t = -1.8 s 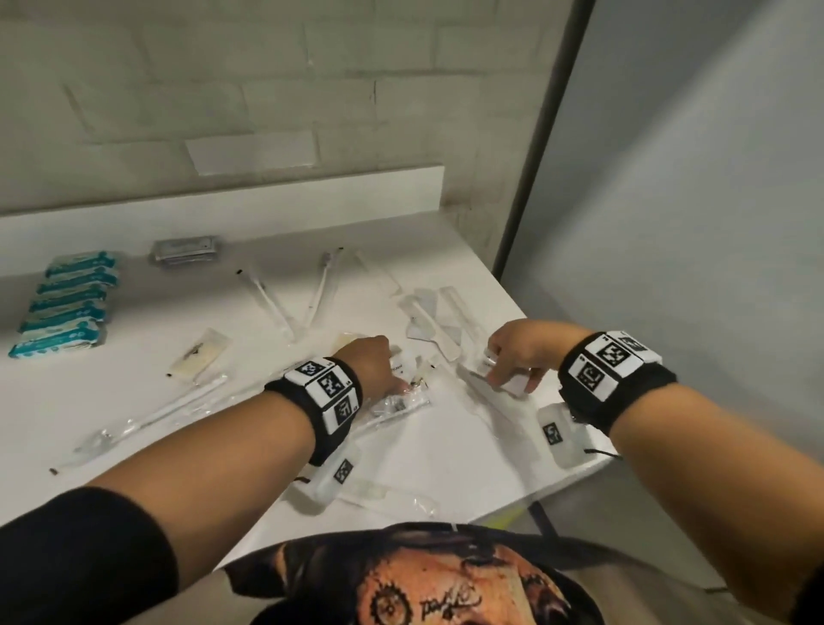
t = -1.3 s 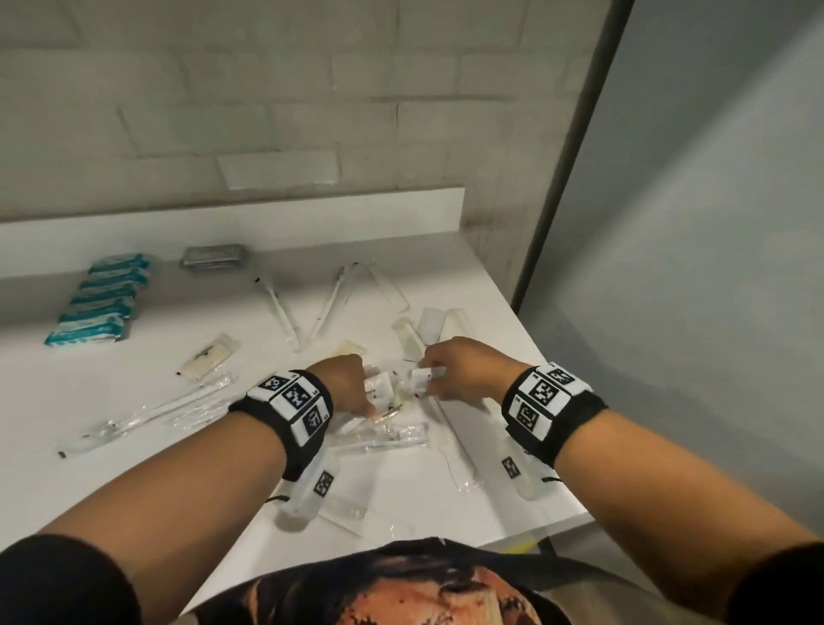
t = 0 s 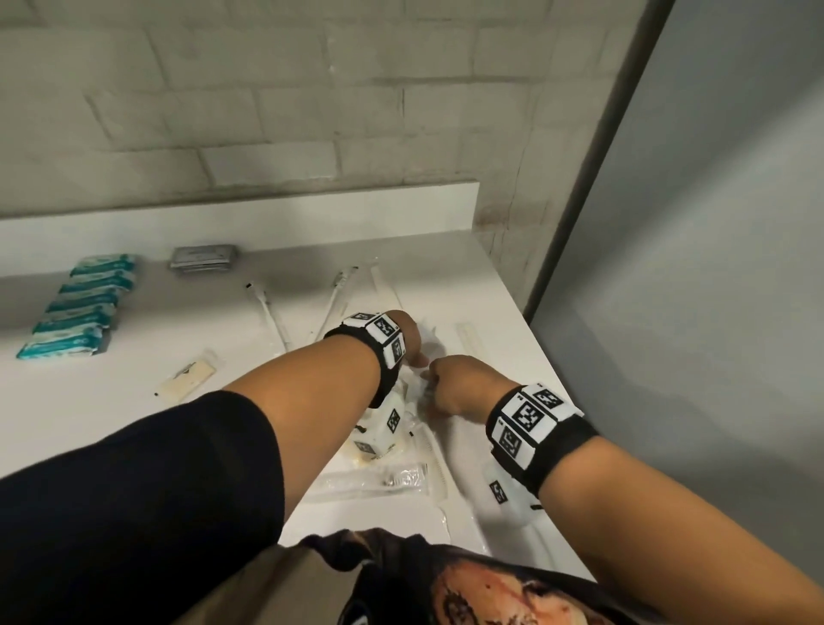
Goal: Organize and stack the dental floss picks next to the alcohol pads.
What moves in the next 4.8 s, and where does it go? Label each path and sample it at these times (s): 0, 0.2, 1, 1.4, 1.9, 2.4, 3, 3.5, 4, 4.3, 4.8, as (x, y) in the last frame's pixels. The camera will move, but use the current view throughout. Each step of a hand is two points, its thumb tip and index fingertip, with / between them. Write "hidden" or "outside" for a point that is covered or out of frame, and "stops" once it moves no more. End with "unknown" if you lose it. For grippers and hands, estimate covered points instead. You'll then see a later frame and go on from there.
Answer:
stack of small white sachets: (425, 367) (422, 354) (262, 345) (190, 343) (168, 325) (175, 344) (169, 332) (138, 352) (149, 358) (171, 297) (136, 302)
left hand: (433, 354)/(409, 334) (433, 354)/(404, 349) (257, 296)/(302, 317) (205, 349)/(207, 332) (168, 331)/(172, 312) (176, 368)/(176, 345) (159, 341)/(187, 343) (155, 348)/(175, 354) (151, 365)/(175, 365) (81, 302)/(108, 288) (82, 269)/(113, 255)
right hand: (432, 397)/(431, 381) (437, 401)/(440, 381) (336, 318)/(317, 314) (298, 321)/(280, 318) (207, 315)/(211, 302) (216, 285)/(202, 297) (202, 272)/(206, 288) (166, 345)/(142, 321) (180, 357)/(157, 328) (185, 308)/(175, 300) (139, 342)/(147, 299)

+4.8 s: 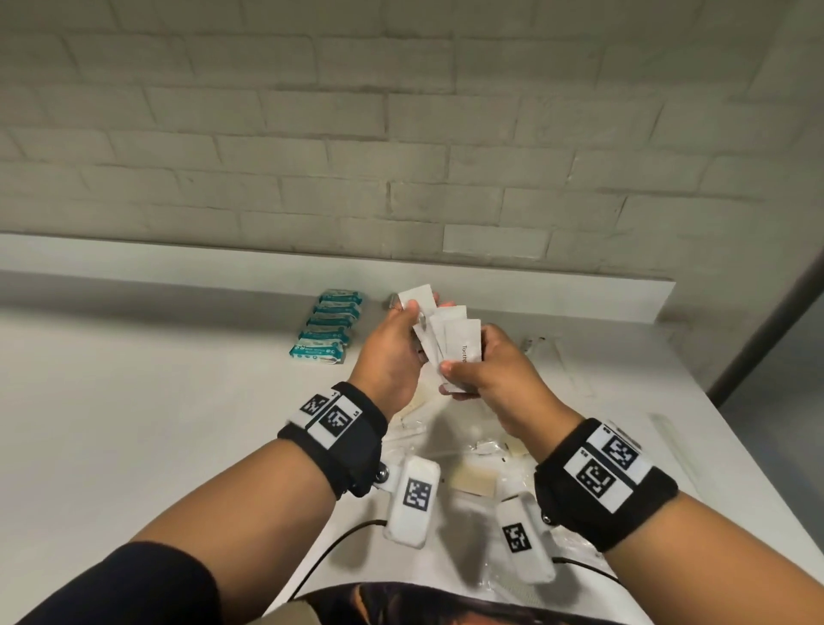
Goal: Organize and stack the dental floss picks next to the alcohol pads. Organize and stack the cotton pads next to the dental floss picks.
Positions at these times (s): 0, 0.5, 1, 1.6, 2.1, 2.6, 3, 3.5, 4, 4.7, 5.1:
stack of small white sachets: (443, 335) (492, 338) (447, 351) (436, 378) (405, 345) (410, 351) (413, 327) (412, 329) (420, 324) (405, 330) (405, 330)
stack of cream pads in clear wrappers: (479, 479) (479, 479) (479, 479) (479, 479) (479, 479) (479, 479) (479, 479) (479, 479) (479, 479) (596, 442) (698, 550)
left hand: (416, 305)/(435, 298) (409, 312)/(439, 316) (462, 329)/(477, 338) (456, 352)/(467, 353) (409, 316)/(418, 307) (402, 351)/(407, 320) (407, 338)/(401, 335) (404, 341)/(402, 327) (410, 335)/(407, 308) (421, 408)/(403, 389) (492, 492)/(473, 476)
right hand: (442, 365)/(447, 334) (489, 334)/(480, 329) (436, 363)/(475, 301) (429, 418)/(417, 292) (409, 354)/(406, 364) (414, 355)/(420, 357) (401, 338)/(409, 332) (418, 344)/(422, 338) (421, 332)/(428, 312) (523, 452)/(517, 427) (560, 493)/(557, 479)

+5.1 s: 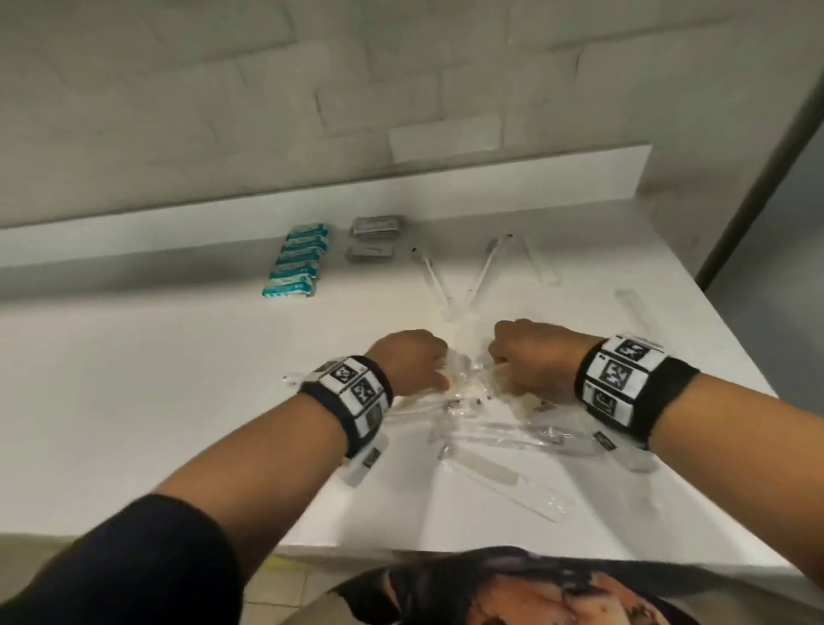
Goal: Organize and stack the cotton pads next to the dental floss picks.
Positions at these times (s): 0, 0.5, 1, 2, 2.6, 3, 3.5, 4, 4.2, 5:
stack of cream pads in clear wrappers: (479, 380) (476, 377) (467, 371) (238, 288) (259, 285) (293, 285) (312, 274) (295, 312) (302, 308) (292, 296)
left hand: (447, 384)/(428, 373) (432, 396)/(431, 356) (435, 383)/(426, 347) (269, 270)/(291, 272) (291, 297)/(297, 278) (324, 280)/(338, 278) (340, 287)/(341, 278) (303, 298)/(314, 293) (307, 304)/(317, 301) (318, 292)/(326, 296)
right hand: (508, 375)/(506, 363) (526, 390)/(525, 369) (526, 392)/(519, 368) (303, 267)/(289, 251) (305, 282)/(310, 281) (348, 289)/(331, 277) (375, 252)/(370, 255) (369, 281)/(371, 285) (369, 301)/(371, 306) (355, 297)/(345, 312)

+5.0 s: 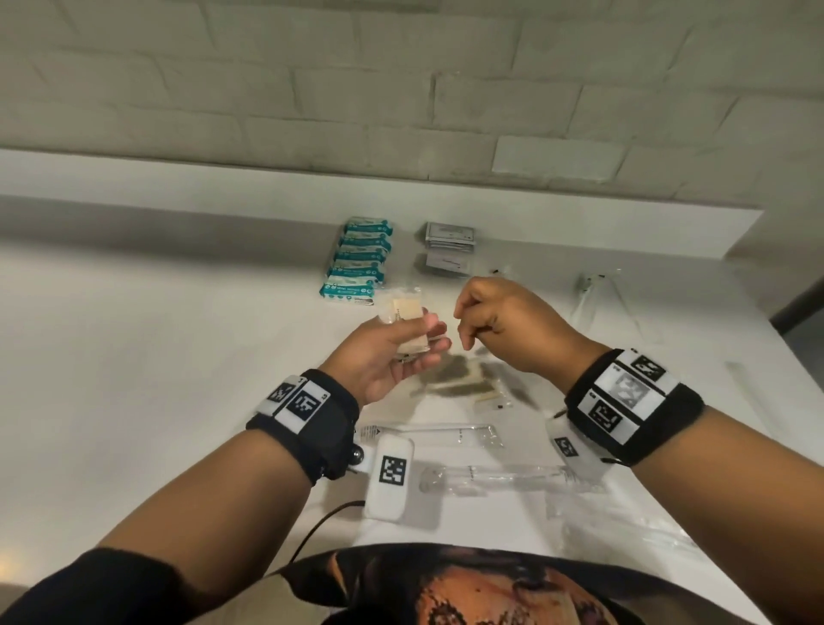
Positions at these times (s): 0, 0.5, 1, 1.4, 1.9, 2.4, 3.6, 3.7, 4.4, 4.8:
stack of cream pads in clear wrappers: (409, 320) (393, 334) (429, 339) (414, 338) (409, 323) (422, 342) (408, 329) (403, 325) (418, 335) (404, 336)
left hand: (435, 319)/(437, 323) (414, 337)/(417, 339) (449, 359)/(439, 346) (430, 344)/(438, 347) (420, 334)/(426, 340) (431, 310)/(438, 326) (420, 328)/(425, 326) (428, 326)/(436, 321) (444, 325)/(449, 336) (406, 314)/(428, 322)
right hand: (471, 330)/(461, 347) (446, 429)/(441, 385) (448, 337)/(456, 323) (491, 297)/(493, 297) (434, 326)/(442, 327) (473, 337)/(474, 340) (428, 312)/(436, 317) (423, 310)/(429, 318) (490, 296)/(494, 305) (467, 316)/(469, 320)

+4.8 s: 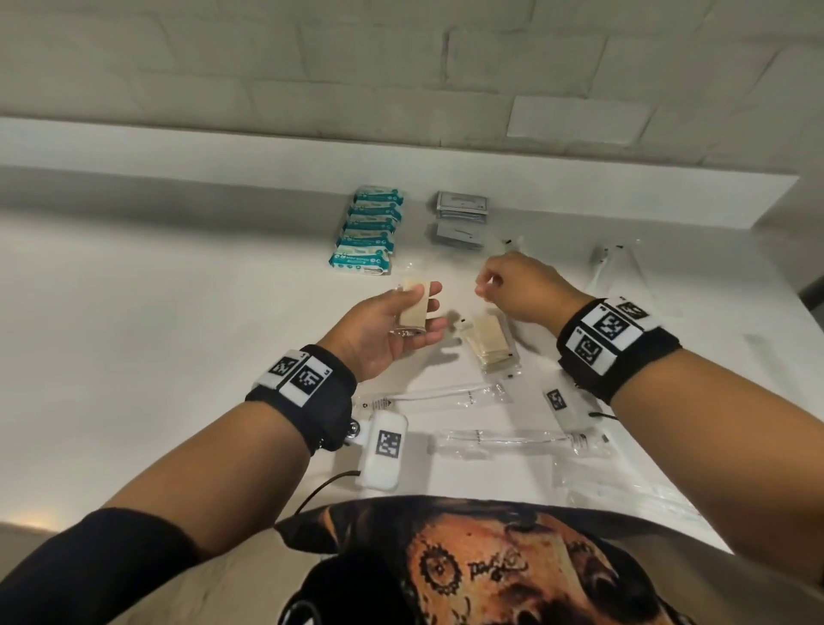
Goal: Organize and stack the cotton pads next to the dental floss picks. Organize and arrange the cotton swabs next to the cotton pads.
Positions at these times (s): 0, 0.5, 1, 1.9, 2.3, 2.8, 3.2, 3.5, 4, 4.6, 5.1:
stack of cream pads in clear wrappers: (413, 304) (444, 293) (506, 314) (476, 307) (480, 312) (479, 310) (479, 293) (463, 261) (458, 269) hidden hidden
long white swab in clear wrapper: (514, 247) (514, 247) (514, 247) (514, 247) (514, 247) (514, 247) (514, 247) (514, 247) (514, 247) (514, 247) (578, 295)
long white swab in clear wrapper: (599, 271) (599, 271) (599, 271) (599, 271) (599, 271) (599, 271) (599, 271) (599, 271) (599, 271) (599, 271) (690, 305)
left hand: (415, 281)/(438, 290) (435, 297)/(416, 275) (447, 298)/(442, 289) (455, 324)/(440, 287) (477, 323)/(457, 271) (484, 331)/(472, 275) (478, 310)/(460, 276) (456, 279)/(462, 283) (450, 268)/(449, 265) (512, 253)/(522, 227) (540, 260)/(537, 257)
right hand: (477, 285)/(480, 289) (458, 317)/(459, 298) (499, 268)/(503, 278) (480, 325)/(490, 312) (487, 330)/(495, 303) (481, 327)/(485, 297) (482, 309)/(489, 305) (459, 278)/(467, 292) (470, 267)/(477, 265) (615, 274)/(585, 259) (690, 315)/(684, 315)

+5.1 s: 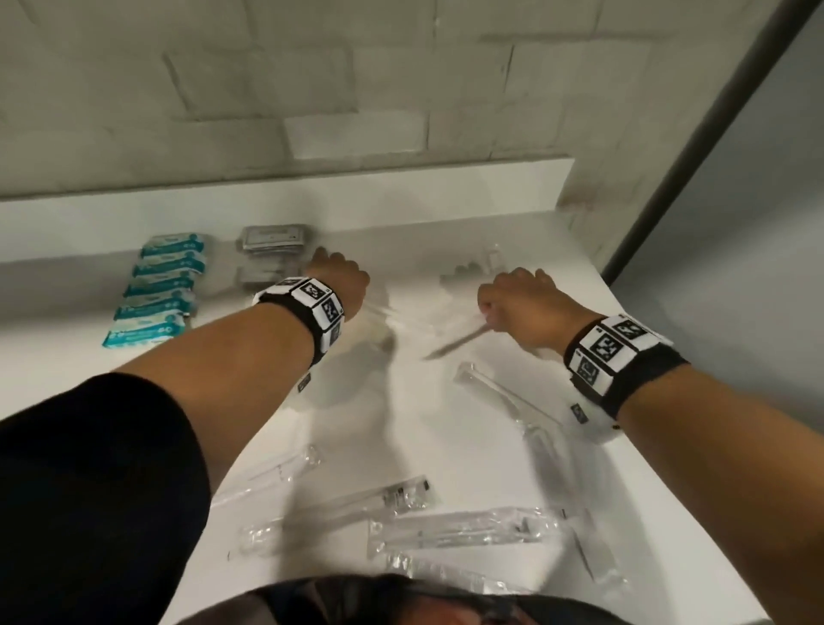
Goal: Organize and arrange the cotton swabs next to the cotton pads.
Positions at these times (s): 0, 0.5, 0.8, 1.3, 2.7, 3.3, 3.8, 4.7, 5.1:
long white swab in clear wrapper: (397, 317) (363, 345) (240, 405) (244, 443) (384, 337) hidden hidden hidden hidden
long white swab in clear wrapper: (466, 322) (452, 389) (331, 589) (377, 547) (424, 326) (420, 293) (423, 314) (427, 300) (433, 306)
long white swab in clear wrapper: (264, 479) (264, 479) (264, 479) (241, 477) hidden (415, 356) (427, 361) (369, 351) (415, 394)
long white swab in clear wrapper: (335, 514) (335, 514) (335, 514) (395, 481) (412, 352) hidden hidden hidden hidden
left hand: (351, 288)/(353, 284) (319, 375)/(317, 365) (207, 462)/(179, 465) (192, 522)/(169, 500) (352, 331)/(389, 308) (379, 343)/(401, 340) (399, 364)/(407, 355) (350, 388)/(340, 378) (403, 424)/(414, 389)
right hand: (497, 316)/(490, 317) (464, 396)/(483, 378) (387, 526)/(395, 500) (472, 523)/(453, 480) (419, 306)/(403, 308) (436, 319)/(434, 309) (449, 331)/(464, 333) (458, 307)/(450, 282) (463, 315)/(451, 318)

